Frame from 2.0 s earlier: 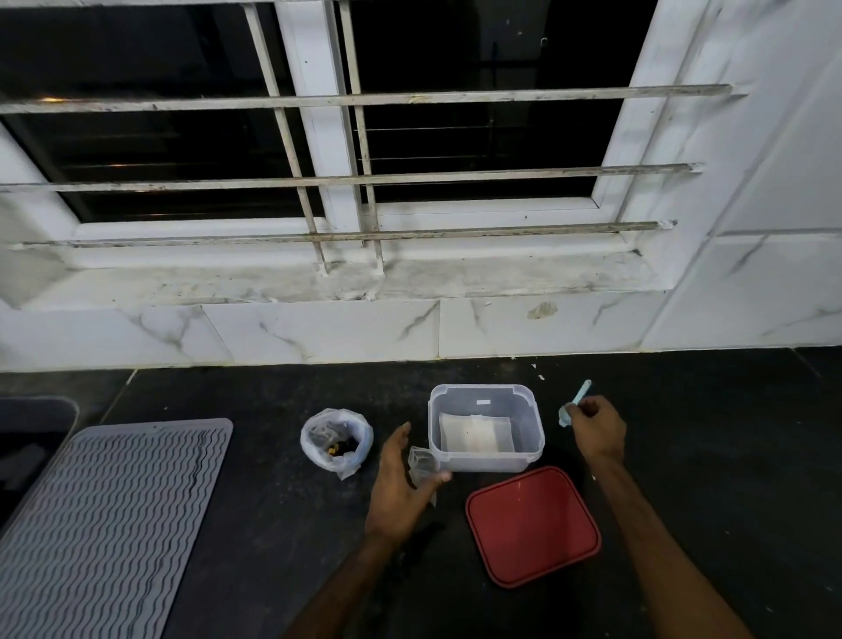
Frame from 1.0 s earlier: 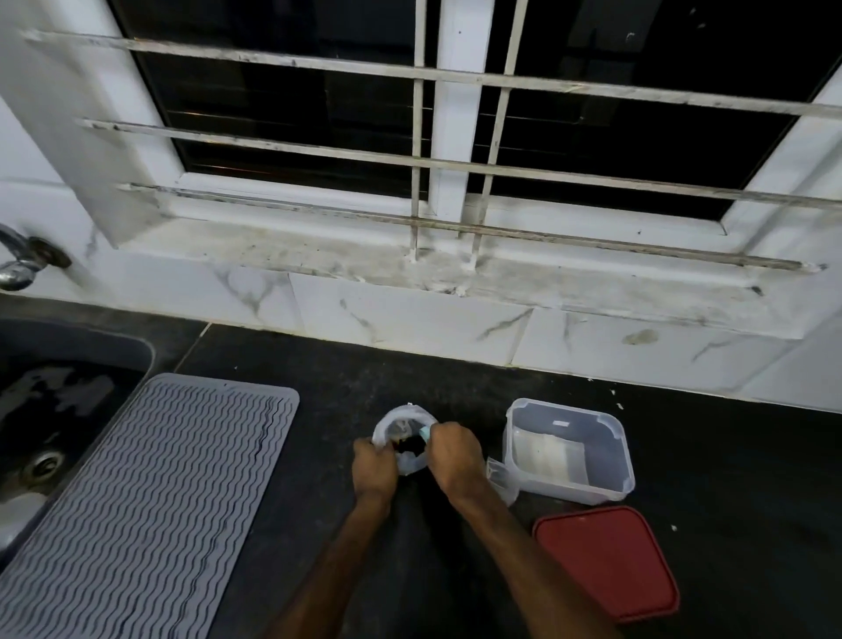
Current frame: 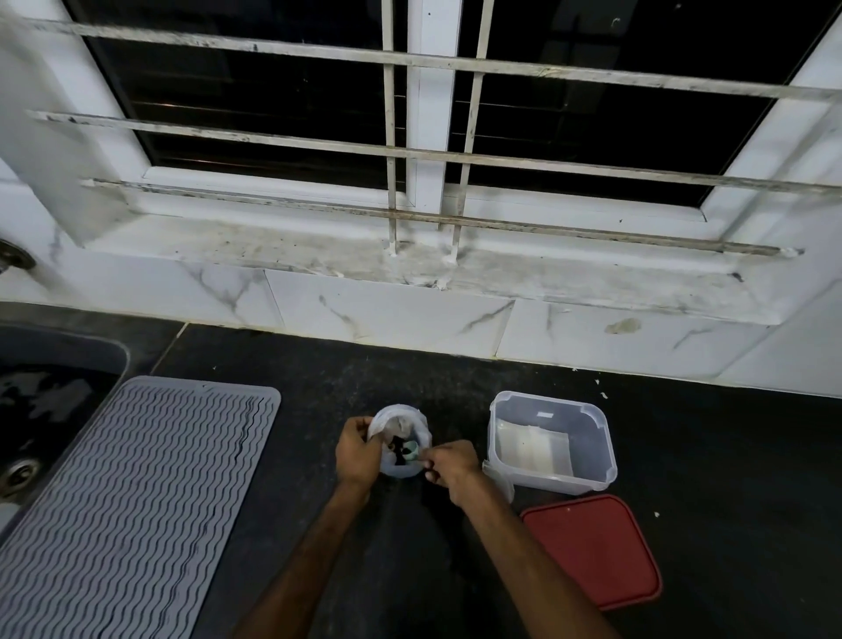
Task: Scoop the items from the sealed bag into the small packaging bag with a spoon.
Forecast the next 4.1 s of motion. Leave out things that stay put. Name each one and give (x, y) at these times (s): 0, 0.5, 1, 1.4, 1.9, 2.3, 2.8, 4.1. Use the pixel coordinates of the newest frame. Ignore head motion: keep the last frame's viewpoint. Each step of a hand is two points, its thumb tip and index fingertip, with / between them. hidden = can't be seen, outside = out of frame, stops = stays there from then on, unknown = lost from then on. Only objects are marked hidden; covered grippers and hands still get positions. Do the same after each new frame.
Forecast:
light blue measuring spoon: (417, 452) (409, 452) (405, 457) (410, 436) (515, 452) (518, 485) (501, 485) (384, 436)
bluish-white plastic bag of dark items: (399, 440) (393, 440) (393, 439) (385, 437) (373, 435) stops
left hand: (379, 436)/(374, 426) (374, 433)/(368, 424) (376, 429)/(371, 420) (370, 425)/(361, 403) (476, 474)/(479, 453) (481, 494)/(490, 481) (475, 501)/(487, 494) (371, 442)/(352, 461)
right hand: (420, 457)/(422, 463) (412, 460)/(413, 465) (404, 460)/(410, 463) (416, 438)/(412, 444) (522, 458)/(517, 468) (526, 489)/(524, 497) (520, 526)/(509, 502) (388, 435)/(389, 432)

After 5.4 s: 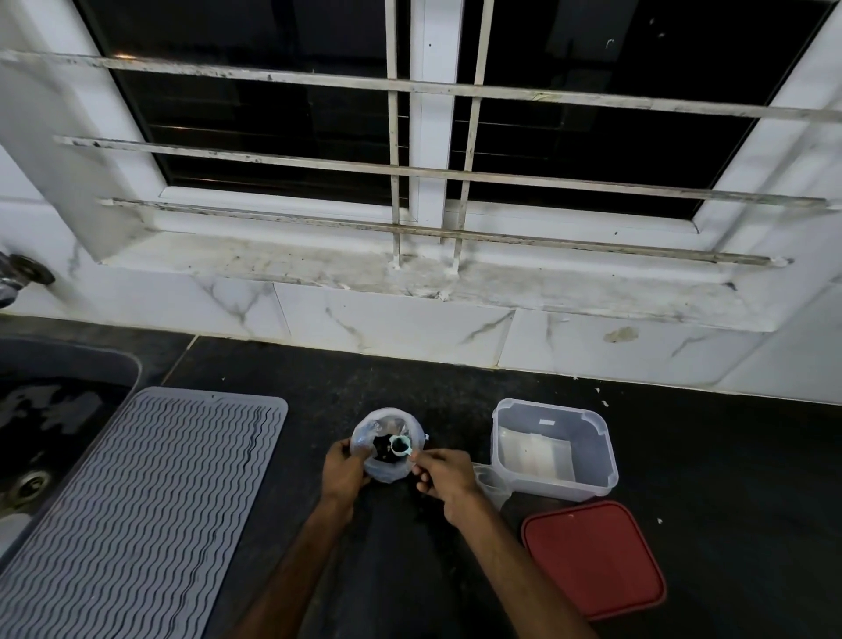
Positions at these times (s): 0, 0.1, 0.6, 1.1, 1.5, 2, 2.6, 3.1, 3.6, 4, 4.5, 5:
light blue measuring spoon: (409, 451) (408, 448) (515, 466) (502, 487) (509, 491) (498, 467) (396, 442) (406, 445) (413, 442) (416, 440) (419, 448) (423, 453)
bluish-white plastic bag of dark items: (388, 444) (381, 445) (374, 444) (374, 444) (374, 444) (374, 444) (381, 437) (394, 434) (390, 431) (396, 438) (399, 441) (408, 442)
left hand: (371, 446)/(365, 449) (372, 445)/(353, 446) (487, 465)/(469, 506) (487, 484)/(478, 512) (484, 484)/(474, 515) (426, 449)/(425, 470) (372, 442)/(360, 465) (379, 442)/(367, 445) (377, 442)/(367, 444) (383, 451)/(368, 449) (384, 450)/(371, 451) (392, 458)/(384, 451)
right hand: (413, 454)/(409, 462) (412, 451)/(408, 458) (523, 473)/(523, 485) (512, 497)/(506, 492) (510, 498)/(503, 494) (507, 473)/(503, 485) (398, 440)/(402, 450) (408, 448)/(403, 459) (415, 447)/(413, 453) (421, 446)/(417, 450) (424, 450)/(428, 447) (425, 461)/(421, 468)

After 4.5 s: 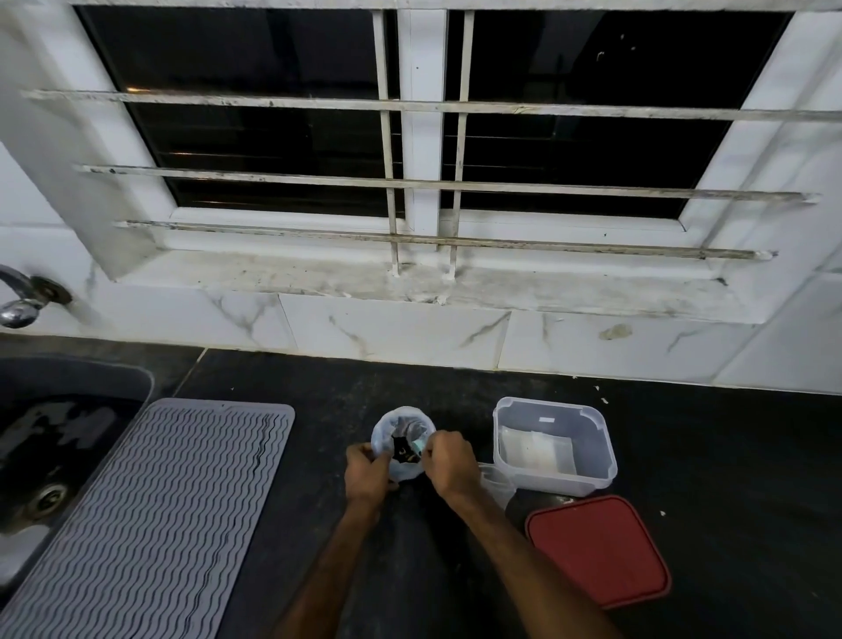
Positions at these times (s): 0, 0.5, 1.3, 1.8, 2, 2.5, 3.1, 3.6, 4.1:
light blue measuring spoon: (422, 448) (426, 450) (432, 439) (539, 474) (533, 487) (515, 489) (529, 496) stops
bluish-white plastic bag of dark items: (403, 441) (412, 443) (392, 442) (385, 452) stops
left hand: (388, 450)/(376, 451) (396, 458)/(389, 451) (378, 433)/(351, 432) (513, 472)/(490, 508) (503, 478)/(492, 507) (491, 482)/(489, 502) (492, 479)/(487, 507) (495, 486)/(493, 510) (495, 486)/(489, 515)
right hand: (427, 450)/(431, 447) (428, 460)/(425, 467) (436, 443)/(431, 449) (536, 475)/(534, 485) (531, 486)/(527, 496) (514, 499)/(506, 491) (520, 496)/(514, 493) (526, 500)/(521, 499) (526, 497)/(523, 496)

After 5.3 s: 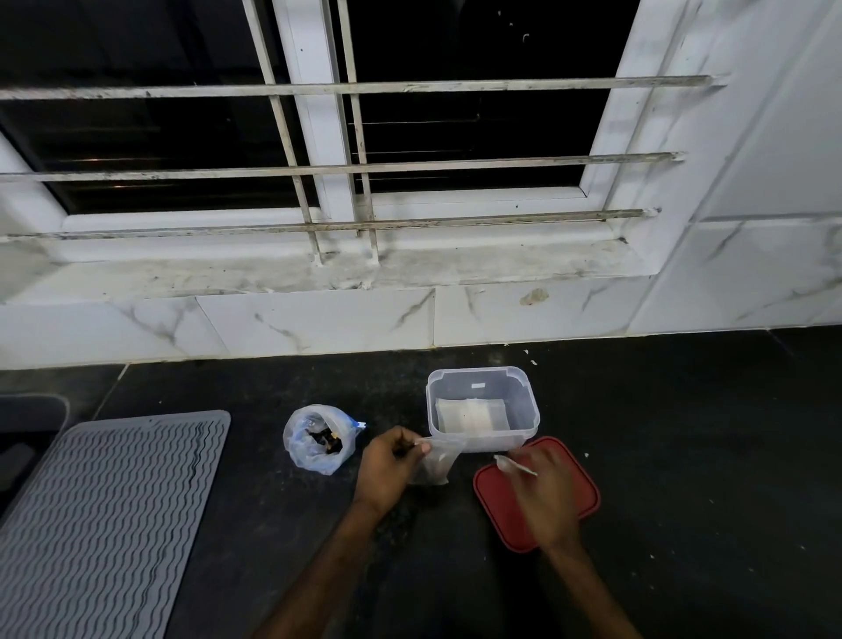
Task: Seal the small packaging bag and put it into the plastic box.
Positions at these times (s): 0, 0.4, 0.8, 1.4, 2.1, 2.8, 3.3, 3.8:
small clear zip bag: (434, 461) (440, 467) (443, 447) (448, 451) (442, 446) (419, 438) (426, 429) (443, 463)
left hand: (425, 446)/(423, 447) (425, 449)/(419, 453) (441, 454)/(438, 456) (443, 456)/(443, 463) (420, 428)/(420, 435) (390, 416)/(392, 419) (440, 464)/(438, 446) (433, 467)/(429, 481)
right hand: (499, 460)/(506, 457) (459, 457)/(458, 459) (467, 431)/(469, 440) (456, 418)/(452, 430) (453, 424)/(452, 434) (439, 437)/(429, 443) (440, 460)/(439, 450) (446, 485)/(445, 490)

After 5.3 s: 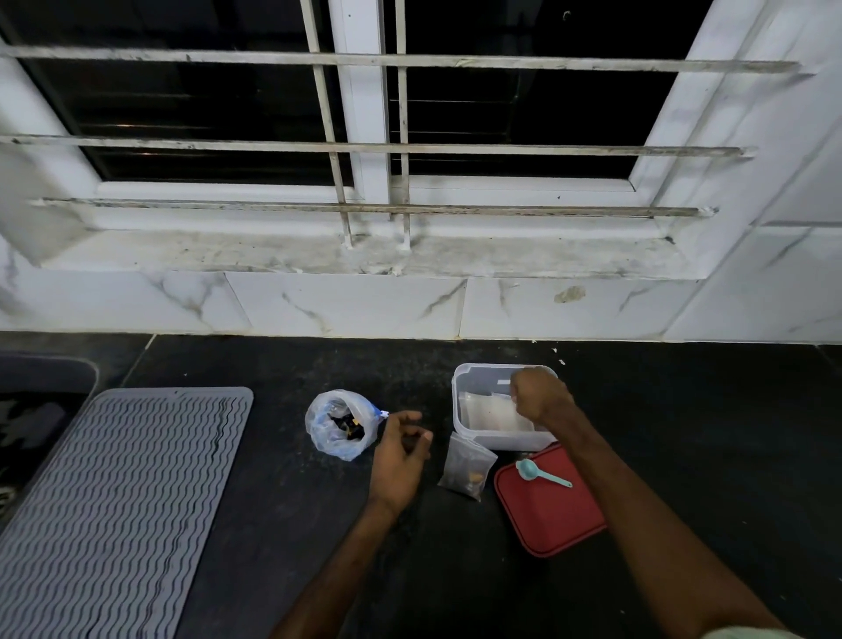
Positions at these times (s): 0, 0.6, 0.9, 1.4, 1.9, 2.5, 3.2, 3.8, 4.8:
small clear zip bag: hidden hidden hidden hidden (520, 398) (448, 444) (455, 448) (439, 448) (437, 454)
left hand: (426, 437)/(419, 419) (441, 447)/(433, 427) (453, 455)/(448, 435) (453, 446)/(448, 426) (452, 446)/(446, 427) (444, 424)/(444, 444) (446, 438)/(446, 436) (448, 440)/(444, 450) (440, 462)/(436, 453)
right hand: (519, 396)/(516, 385) (516, 403)/(517, 391) (520, 415)/(517, 399) (526, 418)/(523, 402) (531, 398)/(527, 390) (441, 447)/(451, 448) (453, 435)/(451, 437) (450, 441)/(445, 442) (447, 456)/(448, 455)

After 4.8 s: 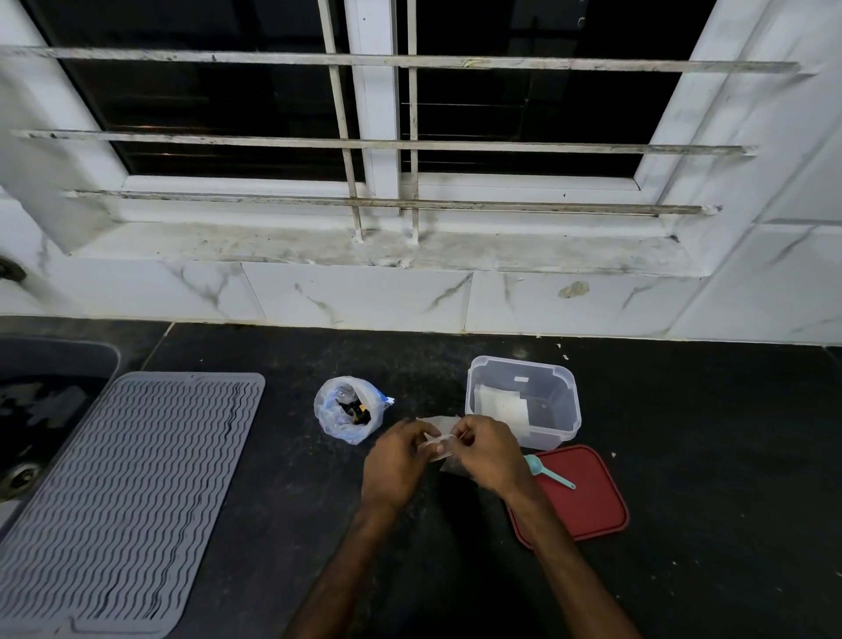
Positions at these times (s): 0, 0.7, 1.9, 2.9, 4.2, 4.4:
small clear zip bag: (439, 436) (433, 443) (451, 447) (461, 476) (487, 491) (472, 462)
left hand: (442, 444)/(439, 435) (420, 435)/(412, 427) (440, 450)/(446, 443) (459, 451)/(458, 455) (486, 488)/(482, 463) (469, 471)/(461, 455)
right hand: (449, 438)/(451, 437) (439, 445)/(448, 421) (453, 439)/(454, 434) (462, 456)/(475, 472) (541, 460)/(550, 454) (529, 456)/(539, 460)

